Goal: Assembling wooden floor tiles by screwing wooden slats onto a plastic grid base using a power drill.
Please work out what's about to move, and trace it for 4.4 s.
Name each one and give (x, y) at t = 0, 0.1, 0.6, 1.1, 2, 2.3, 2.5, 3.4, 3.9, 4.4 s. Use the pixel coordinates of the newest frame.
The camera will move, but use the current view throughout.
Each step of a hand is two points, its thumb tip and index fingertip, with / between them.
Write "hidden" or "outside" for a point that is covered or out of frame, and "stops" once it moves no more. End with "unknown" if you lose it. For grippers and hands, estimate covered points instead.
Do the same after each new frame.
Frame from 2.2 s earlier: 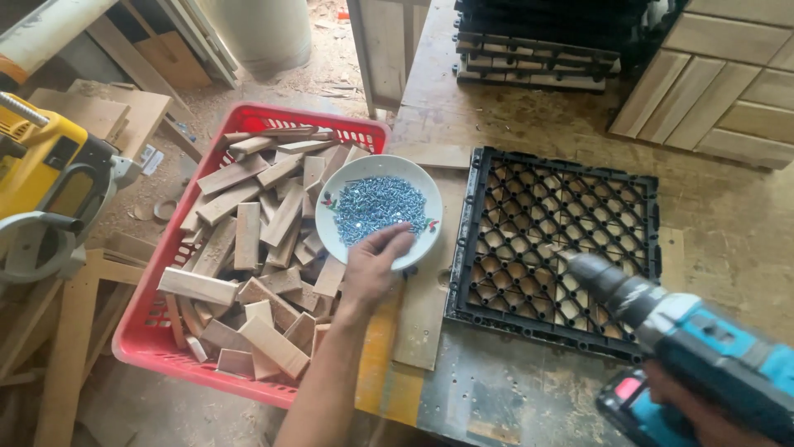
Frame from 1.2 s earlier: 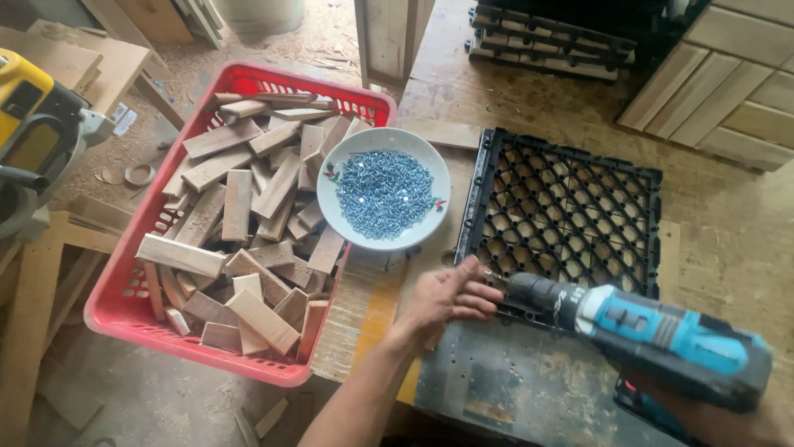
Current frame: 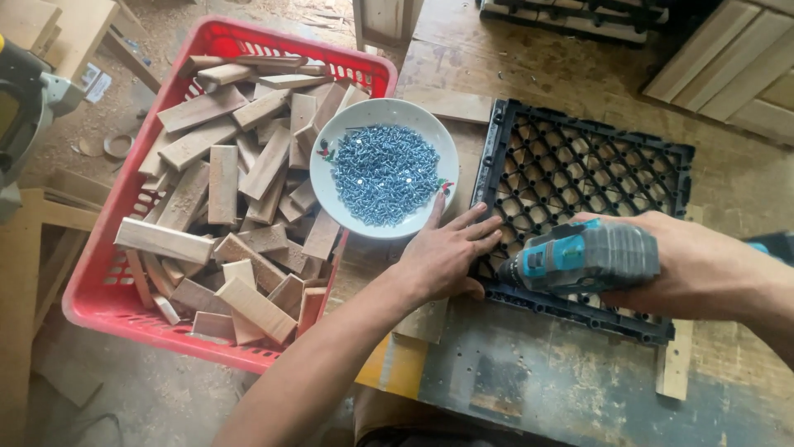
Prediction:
blue cordless drill: (589, 258) (580, 295) (715, 270) (705, 306) (772, 347) (749, 325) (720, 312) (677, 316) outside (752, 417)
small metal screw: hidden hidden hidden (486, 236) (556, 290) (581, 302) (575, 297) hidden hidden hidden
left hand: (487, 297)/(504, 232) (487, 298)/(505, 232) (399, 200)/(391, 198) (474, 233)/(475, 223) (578, 286)/(553, 255) (575, 323)/(567, 237) (570, 316)/(566, 238) (559, 306)/(558, 229) (393, 188)/(389, 180) (569, 287)/(572, 281)
right hand: (605, 301)/(563, 218) (600, 308)/(543, 254) (678, 275)/(696, 320) (663, 312)/(673, 308) (723, 369)/(745, 320) (698, 343)/(716, 340) (673, 330)/(685, 317) (652, 361)/(650, 306) (743, 387)/(755, 429) (713, 437)/(742, 421)

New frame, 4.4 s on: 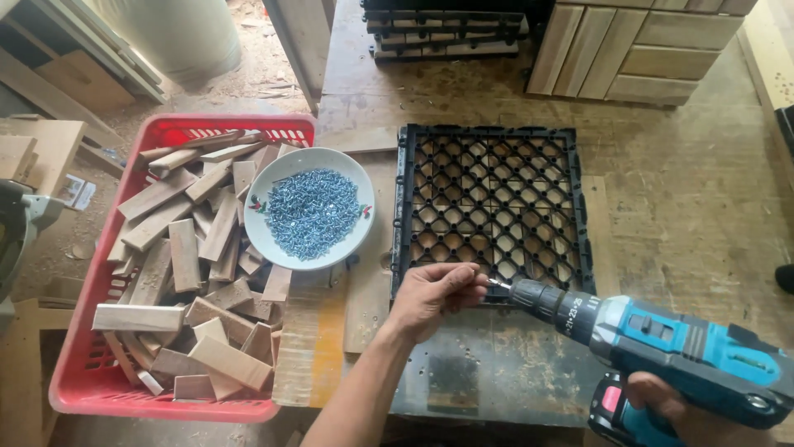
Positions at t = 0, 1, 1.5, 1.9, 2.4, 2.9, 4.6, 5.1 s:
blue cordless drill: (670, 354) (652, 292) (612, 267) (632, 276) (624, 277) (613, 279) (730, 375) (734, 351)
small metal screw: (486, 278) (507, 282) hidden hidden hidden hidden hidden hidden
left hand: (467, 273)/(475, 267) (500, 303)/(489, 239) (499, 302)/(489, 239) (513, 288)/(489, 234) (513, 284)/(489, 235) (514, 287)/(487, 235) (376, 205)/(337, 176) (297, 215)/(295, 210)
right hand: (645, 383)/(661, 360) (606, 317)/(631, 280) (580, 298)/(593, 282) (590, 304)/(618, 284) (583, 307)/(601, 285) (583, 316)/(594, 296) outside/(704, 381) (791, 353)/(711, 352)

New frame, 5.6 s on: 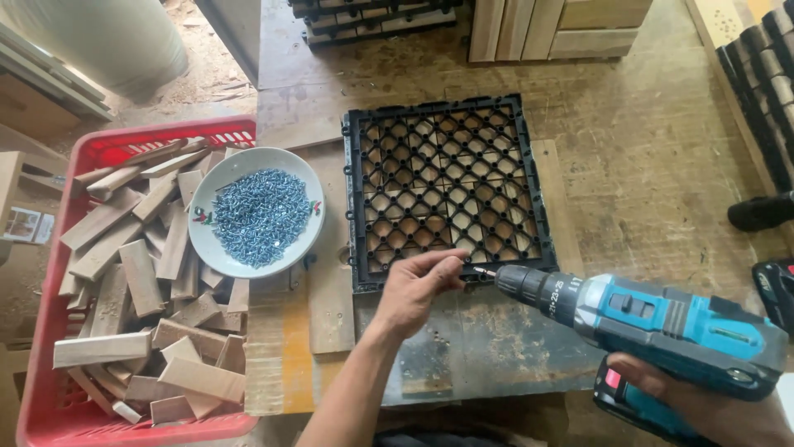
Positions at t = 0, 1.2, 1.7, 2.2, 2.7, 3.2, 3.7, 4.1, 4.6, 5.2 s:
blue cordless drill: (664, 333) (613, 241) (572, 208) (574, 250) (714, 313) (710, 308) (651, 222) (626, 189) (630, 220) (561, 194)
small metal screw: (473, 266) (490, 252) hidden hidden hidden hidden hidden hidden hidden hidden
small metal screw: hidden hidden hidden hidden (505, 238) (532, 246) (529, 234) hidden hidden hidden
left hand: (454, 263)/(463, 254) (487, 274)/(456, 224) (357, 223)/(341, 204) (275, 226)/(272, 222) (490, 225)/(503, 231) (517, 234)/(526, 249) (528, 275)/(507, 211) (519, 271)/(501, 212) (275, 223)/(271, 226) (266, 209)/(268, 203)
right hand: (618, 365)/(632, 315) (576, 280)/(583, 267) (544, 253)/(558, 229) (560, 297)/(556, 248) (649, 323)/(670, 321) (653, 342)/(661, 274) (610, 248)/(632, 225) (589, 229)/(597, 200) (604, 256)/(600, 225) (528, 221)/(564, 185)

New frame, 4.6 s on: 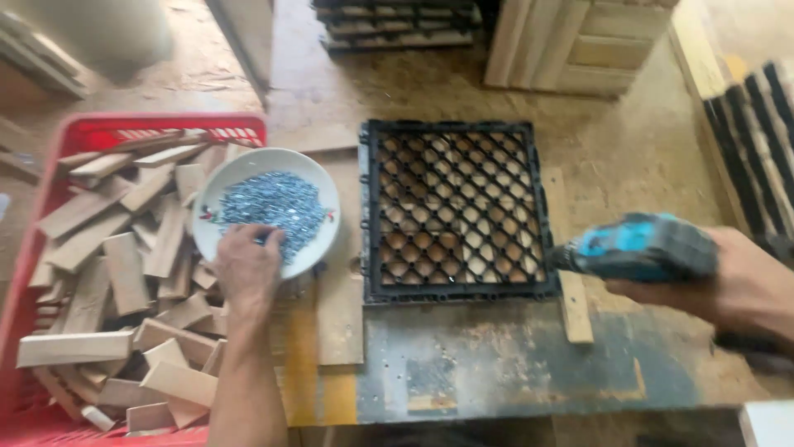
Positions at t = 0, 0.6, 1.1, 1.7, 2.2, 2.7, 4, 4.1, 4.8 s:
blue cordless drill: (639, 251) (575, 221) (531, 211) (519, 178) (437, 64) (412, 71) (496, 125) (487, 141) (484, 193)
small metal screw: hidden hidden (373, 187) (375, 174) (346, 118) hidden hidden hidden hidden
left hand: (279, 227)/(273, 230) (273, 213)/(275, 207) (361, 188)/(370, 184) (353, 161)/(382, 178) (359, 149)/(361, 150) (361, 150)/(361, 150) (289, 198)/(282, 195) (282, 195)/(280, 196) (332, 184)/(341, 189)
right hand: (615, 284)/(608, 253) (544, 245)/(576, 212) (490, 236)/(515, 234) (490, 217)/(493, 154) (410, 108)/(435, 104) (388, 106)/(412, 92) (462, 155)/(492, 165) (451, 166)/(482, 183) (451, 213)/(470, 227)

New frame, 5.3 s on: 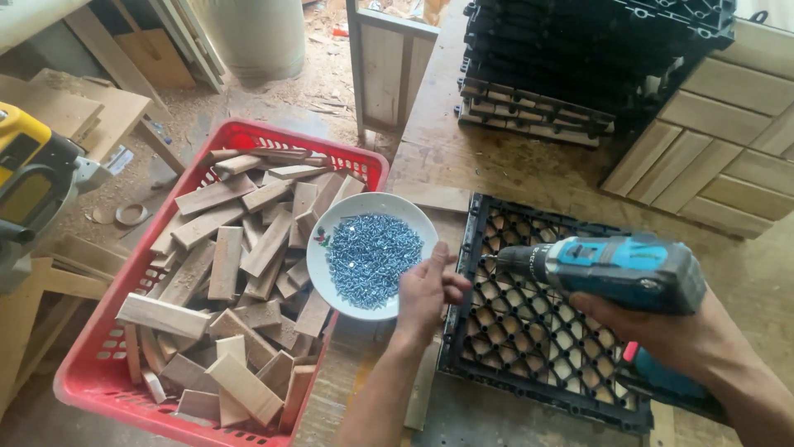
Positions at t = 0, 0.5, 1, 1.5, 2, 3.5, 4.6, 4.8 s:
blue cordless drill: (618, 276) (561, 237) (538, 225) (625, 313) (636, 375) (676, 383) (533, 260) (543, 289)
small metal screw: hidden hidden hidden hidden (484, 292) (514, 309) hidden hidden
left hand: (443, 247)/(460, 259) (406, 267)/(389, 250) (382, 255)/(379, 254) (407, 268)/(408, 265) (477, 282)/(487, 291) (512, 312)/(520, 321) (453, 322)/(455, 309) (451, 308)/(454, 301)
right hand: (574, 299)/(585, 271) (533, 264)/(549, 238) (519, 260)/(523, 221) (582, 331)/(598, 319) (591, 385)/(611, 362) (632, 398)/(670, 346) (516, 301)/(522, 262) (526, 333)/(534, 283)

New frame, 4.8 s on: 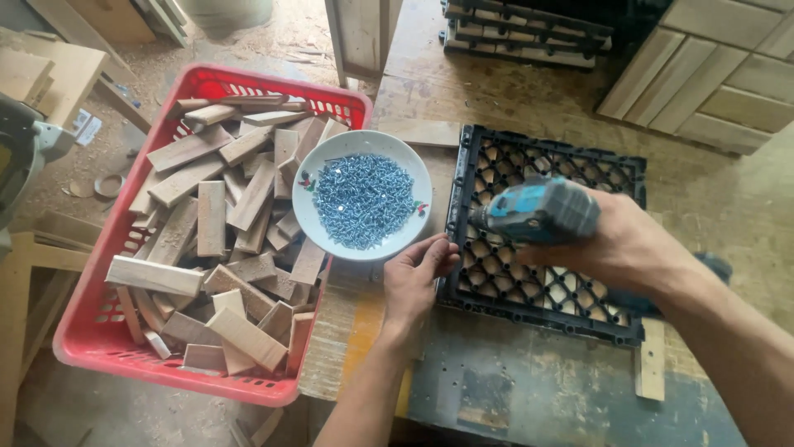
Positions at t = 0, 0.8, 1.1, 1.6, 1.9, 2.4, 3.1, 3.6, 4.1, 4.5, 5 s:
blue cordless drill: (540, 214) (615, 303) (575, 237) (573, 229) (560, 232) (532, 216) (652, 320) (685, 337) (719, 320) (746, 323) (766, 232)
small metal screw: hidden (473, 263) (466, 248) (461, 246) (462, 245) hidden hidden hidden hidden hidden hidden
small metal screw: hidden hidden hidden hidden hidden hidden (492, 251) (538, 246) (560, 230) (574, 241) (586, 165)
left hand: (446, 245)/(449, 239) (454, 253)/(474, 269) (392, 228)/(385, 222) (393, 225)/(373, 212) (392, 225)/(374, 213) (381, 219)/(375, 218) (475, 243)/(481, 245) (528, 236)/(532, 244) (549, 223)/(554, 231) (563, 226)/(575, 242) (528, 145)/(511, 147)
right hand: (522, 258)/(530, 211) (595, 340)/(591, 267) (562, 286)/(562, 234) (560, 275)/(561, 215) (551, 275)/(551, 233) (543, 258)/(538, 229) (605, 343)/(622, 297) (647, 367)/(665, 309) (739, 328)/(751, 265) (731, 301)/(760, 260) (694, 246)/(709, 261)

